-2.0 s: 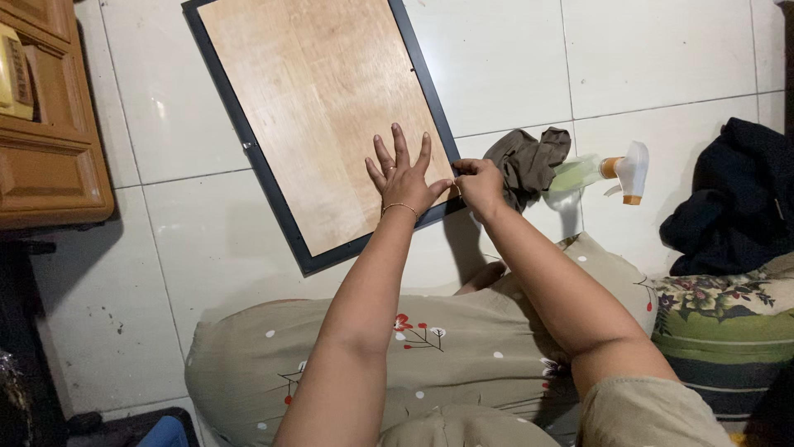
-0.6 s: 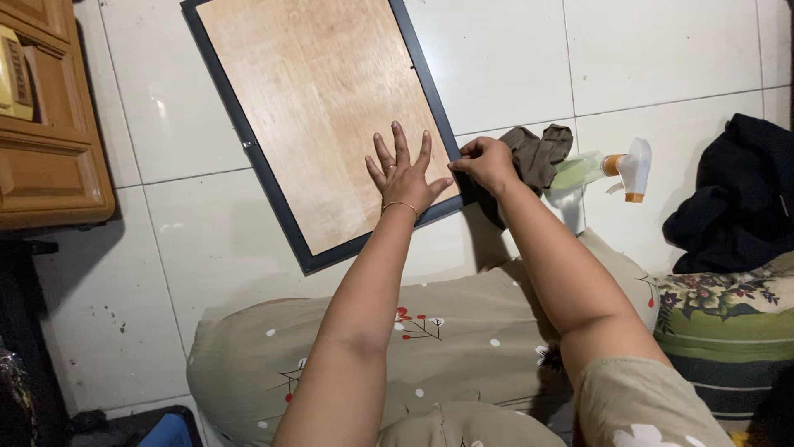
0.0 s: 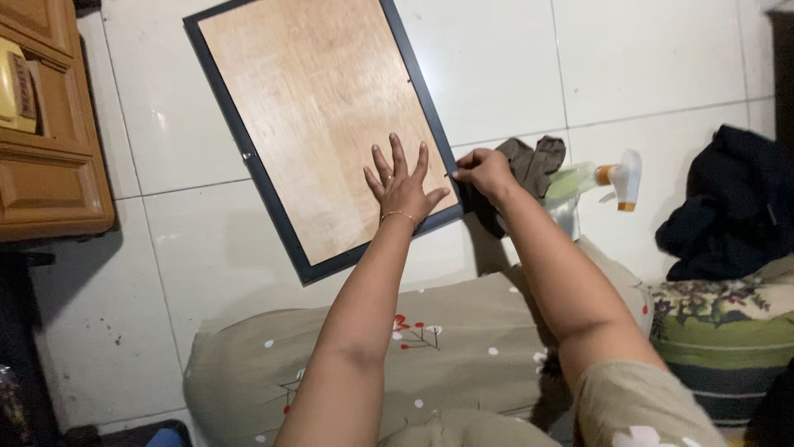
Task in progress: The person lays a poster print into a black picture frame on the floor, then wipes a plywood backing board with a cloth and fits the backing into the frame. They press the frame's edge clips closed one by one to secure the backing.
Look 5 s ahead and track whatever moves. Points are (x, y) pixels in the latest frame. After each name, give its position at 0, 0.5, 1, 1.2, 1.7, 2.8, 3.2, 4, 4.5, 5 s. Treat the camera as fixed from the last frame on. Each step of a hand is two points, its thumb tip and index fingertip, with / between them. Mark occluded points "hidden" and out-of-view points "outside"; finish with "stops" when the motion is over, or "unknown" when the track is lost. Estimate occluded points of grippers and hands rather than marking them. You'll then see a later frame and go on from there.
left hand: (448, 194)/(426, 143) (446, 196)/(425, 145) (405, 202)/(394, 167) (402, 227)/(380, 188) (403, 229)/(380, 185) (400, 230)/(378, 186) (400, 229)/(378, 185) (401, 228)/(378, 185) (395, 222)/(372, 186) (283, 203)/(258, 194)
right hand: (451, 174)/(459, 165) (447, 178)/(460, 170) (455, 193)/(462, 181) (433, 217)/(435, 209) (421, 232)/(425, 224) (421, 224)/(428, 218) (418, 223)/(426, 219) (418, 221)/(425, 219) (448, 216)/(467, 208) (439, 198)/(471, 191)

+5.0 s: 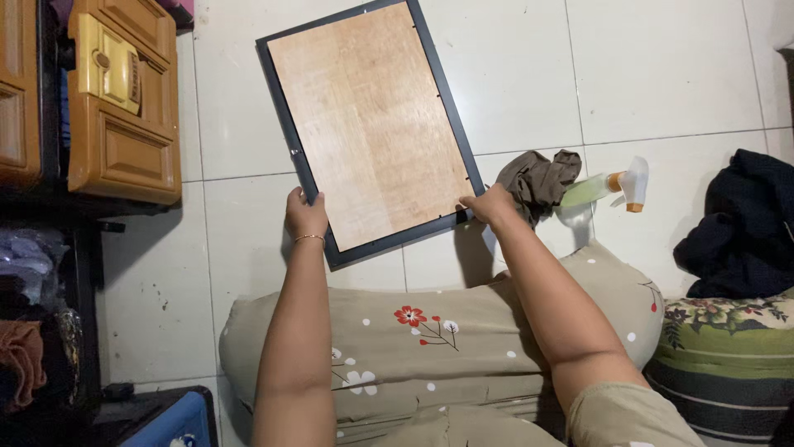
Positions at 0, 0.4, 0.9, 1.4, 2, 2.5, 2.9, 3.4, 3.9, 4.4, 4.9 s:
black picture frame with plywood backing: (368, 125) (365, 104) (377, 96) (371, 89) (379, 102) (371, 110) (361, 114) stops
left hand: (322, 198)/(300, 189) (340, 201)/(322, 185) (307, 149)/(302, 115) (329, 173)/(309, 136) (371, 197)/(352, 148) (389, 196)/(368, 171) (455, 158)/(432, 121) stops
right hand: (462, 202)/(491, 199) (479, 139)/(506, 134) (419, 195)/(464, 172) (459, 170)/(480, 144) (459, 206)/(483, 191) (487, 185)/(500, 171) (489, 152)/(491, 151) (483, 143)/(488, 144) stops

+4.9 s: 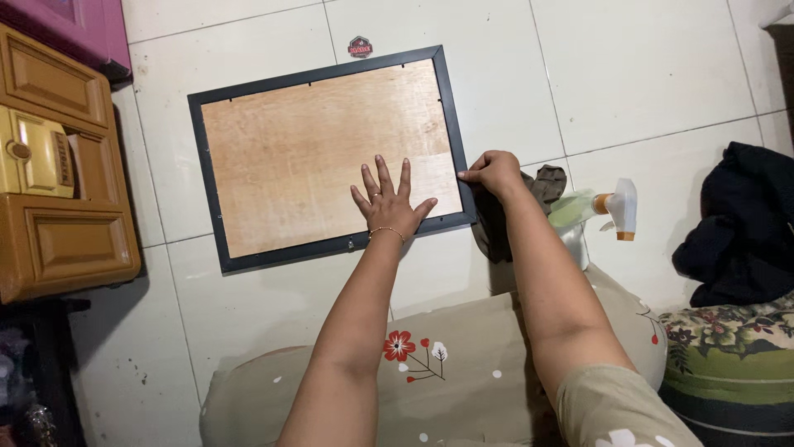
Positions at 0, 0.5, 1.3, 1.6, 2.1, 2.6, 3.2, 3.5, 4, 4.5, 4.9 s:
brown cloth: (543, 187) (543, 187) (543, 187) (543, 187) (543, 187) (543, 187) (543, 187) (543, 187) (543, 187) (528, 187) (527, 187)
left hand: (437, 199)/(408, 160) (436, 199)/(407, 160) (435, 201)/(407, 160) (435, 201)/(406, 160) (436, 200)/(407, 160) (435, 201)/(407, 160) (436, 203)/(406, 163) (366, 193)/(339, 167) (250, 242)/(223, 237) (293, 277)/(262, 284) (361, 300)/(318, 280)
right hand: (461, 175)/(473, 173) (460, 175)/(473, 173) (461, 176)/(472, 174) (455, 178)/(467, 175) (456, 177)/(468, 173) (456, 178)/(470, 174) (458, 177)/(469, 173) (472, 190)/(484, 185) (457, 200)/(478, 208) (449, 136)/(473, 138) (465, 180)/(479, 161)

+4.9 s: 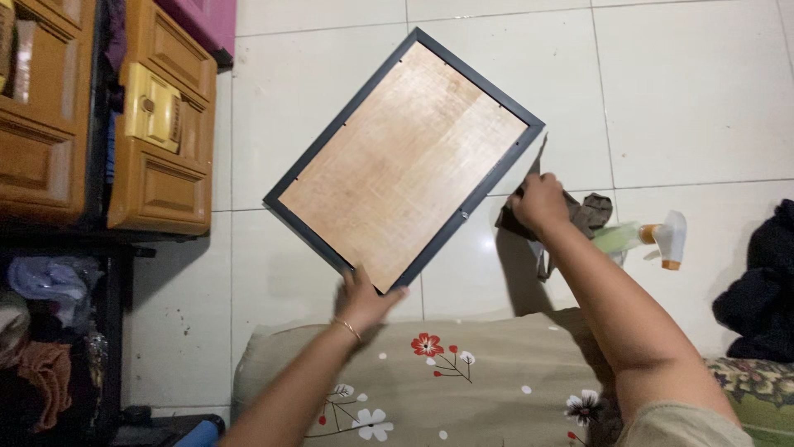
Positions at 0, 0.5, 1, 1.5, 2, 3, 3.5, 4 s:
black picture frame with plywood backing: (402, 166) (411, 174) (407, 197) (412, 193) stops
brown cloth: (573, 216) (579, 233) stops
left hand: (398, 291)/(360, 266) (331, 218)/(281, 179) (346, 272)/(302, 260) (455, 220)/(433, 178) (469, 201)/(457, 168) stops
right hand: (514, 198)/(529, 184) (464, 248)/(483, 238) (460, 229)/(488, 214) (473, 218)/(499, 185) (492, 133)/(494, 126) (486, 122)/(482, 106) (480, 120)/(476, 105) (488, 108)/(492, 106)

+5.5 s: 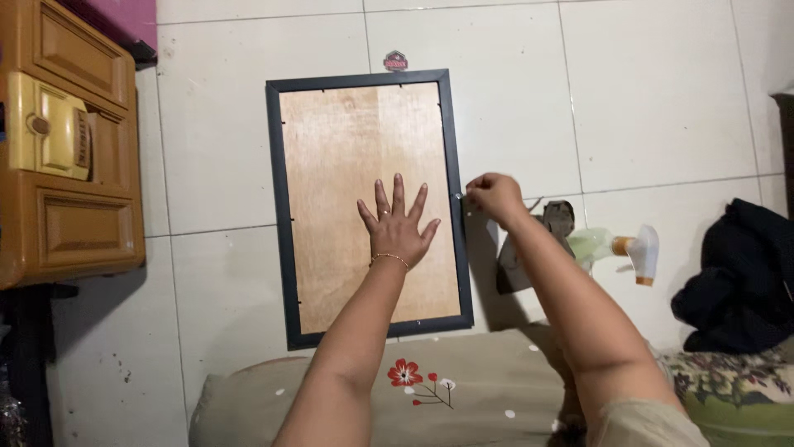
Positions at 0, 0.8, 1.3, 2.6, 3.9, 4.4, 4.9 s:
right hand: (468, 188)/(468, 187) (458, 203)/(457, 196) (458, 204)/(457, 195) (462, 190)/(466, 185) (457, 196)/(464, 184) stops

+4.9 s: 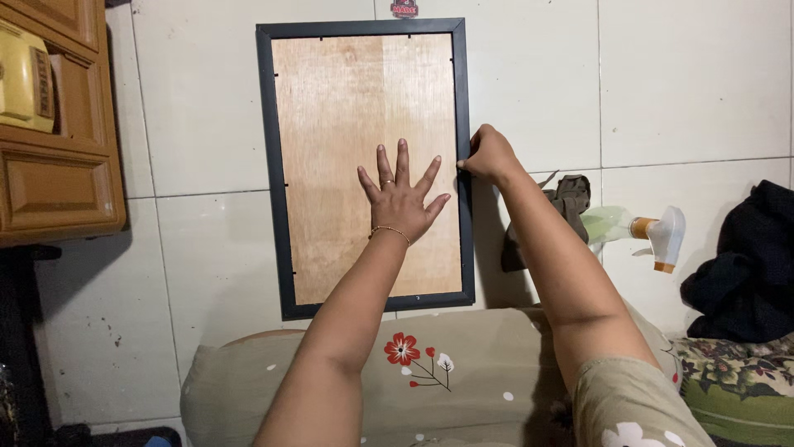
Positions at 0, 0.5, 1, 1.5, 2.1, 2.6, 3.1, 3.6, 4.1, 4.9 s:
left hand: (448, 195)/(440, 157) (447, 196)/(439, 157) (447, 195)/(439, 157) (447, 195)/(439, 157) (447, 194)/(440, 157) (448, 196)/(440, 157) (447, 195)/(440, 157) (447, 198)/(438, 159) (425, 235)/(405, 185) (315, 241)/(280, 226)
right hand: (459, 164)/(476, 145) (465, 161)/(480, 142) (460, 164)/(471, 151) (462, 162)/(471, 149) (459, 164)/(474, 150) (459, 163)/(471, 151) (457, 164)/(473, 151) (471, 164)/(480, 155) (502, 235)/(493, 237) (470, 268)/(470, 269)

